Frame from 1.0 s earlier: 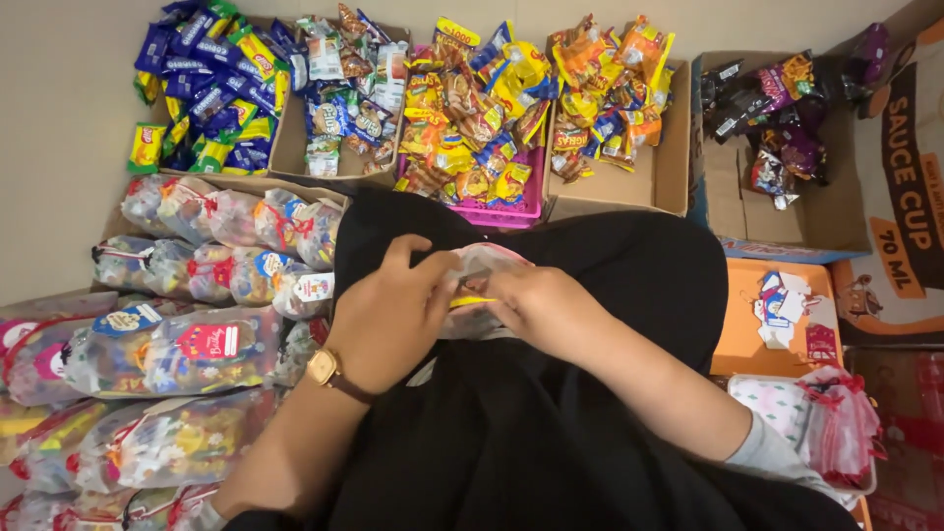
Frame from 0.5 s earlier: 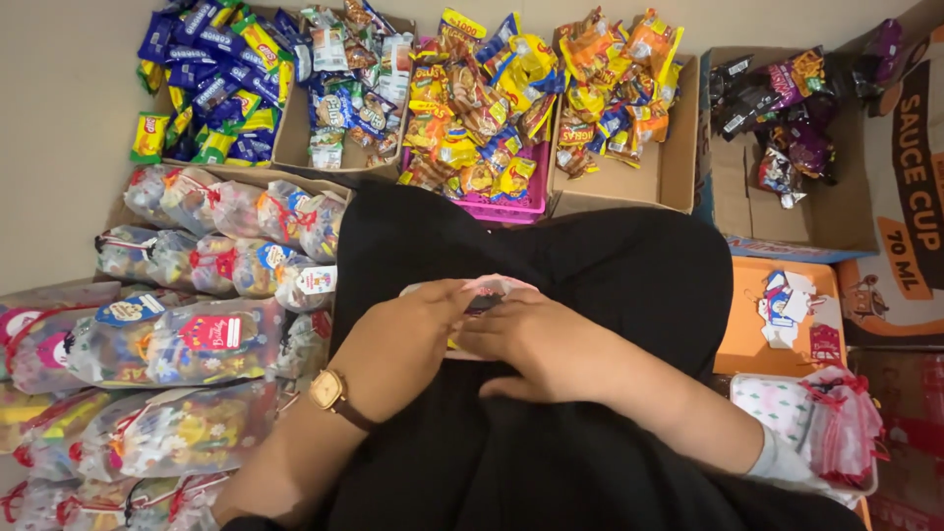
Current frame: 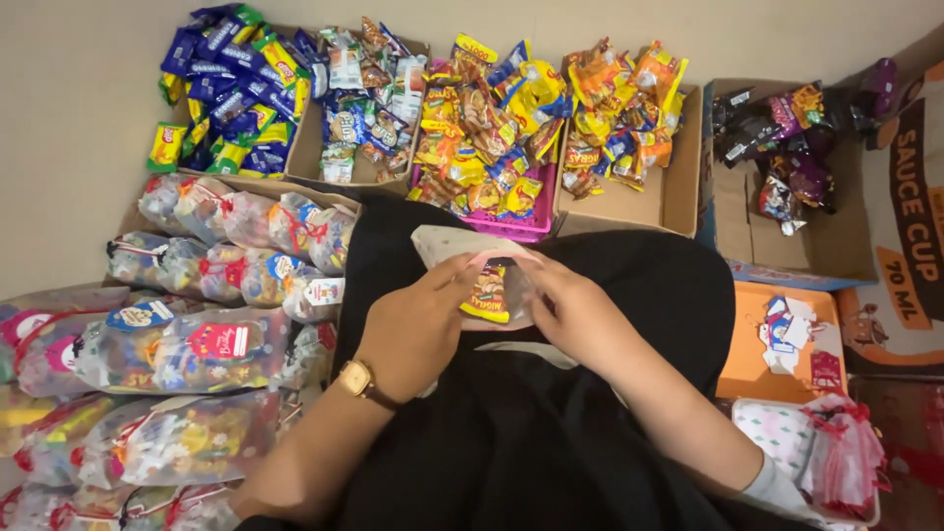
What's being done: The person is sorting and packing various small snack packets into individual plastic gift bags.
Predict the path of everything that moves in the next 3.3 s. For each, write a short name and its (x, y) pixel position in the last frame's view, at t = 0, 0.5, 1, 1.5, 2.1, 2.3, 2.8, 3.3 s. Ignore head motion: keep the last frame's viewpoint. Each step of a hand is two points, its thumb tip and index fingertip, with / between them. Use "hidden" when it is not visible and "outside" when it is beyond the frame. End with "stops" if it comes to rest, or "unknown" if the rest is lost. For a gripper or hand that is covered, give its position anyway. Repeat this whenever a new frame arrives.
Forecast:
translucent pink drawstring gift bag with snacks: (481, 280) (514, 232) (519, 205) (513, 205) (512, 220) (519, 231) (509, 267) (506, 267)
white, green and brown snack packet: hidden hidden (396, 190) (396, 185) (444, 144) (483, 221) (503, 251) (503, 247)
left hand: (460, 302)/(486, 269) (420, 219)/(421, 210) (375, 188)/(380, 173) (408, 193)/(397, 163) (424, 158)/(434, 109) (478, 244)/(485, 190) (498, 268)/(514, 252) (495, 259)/(508, 240)
right hand: (526, 299)/(509, 261) (550, 259)/(547, 198) (552, 231)/(557, 176) (546, 229)/(549, 177) (548, 251)/(556, 187) (548, 264)/(552, 197) (536, 294)/(525, 227) (540, 294)/(521, 232)

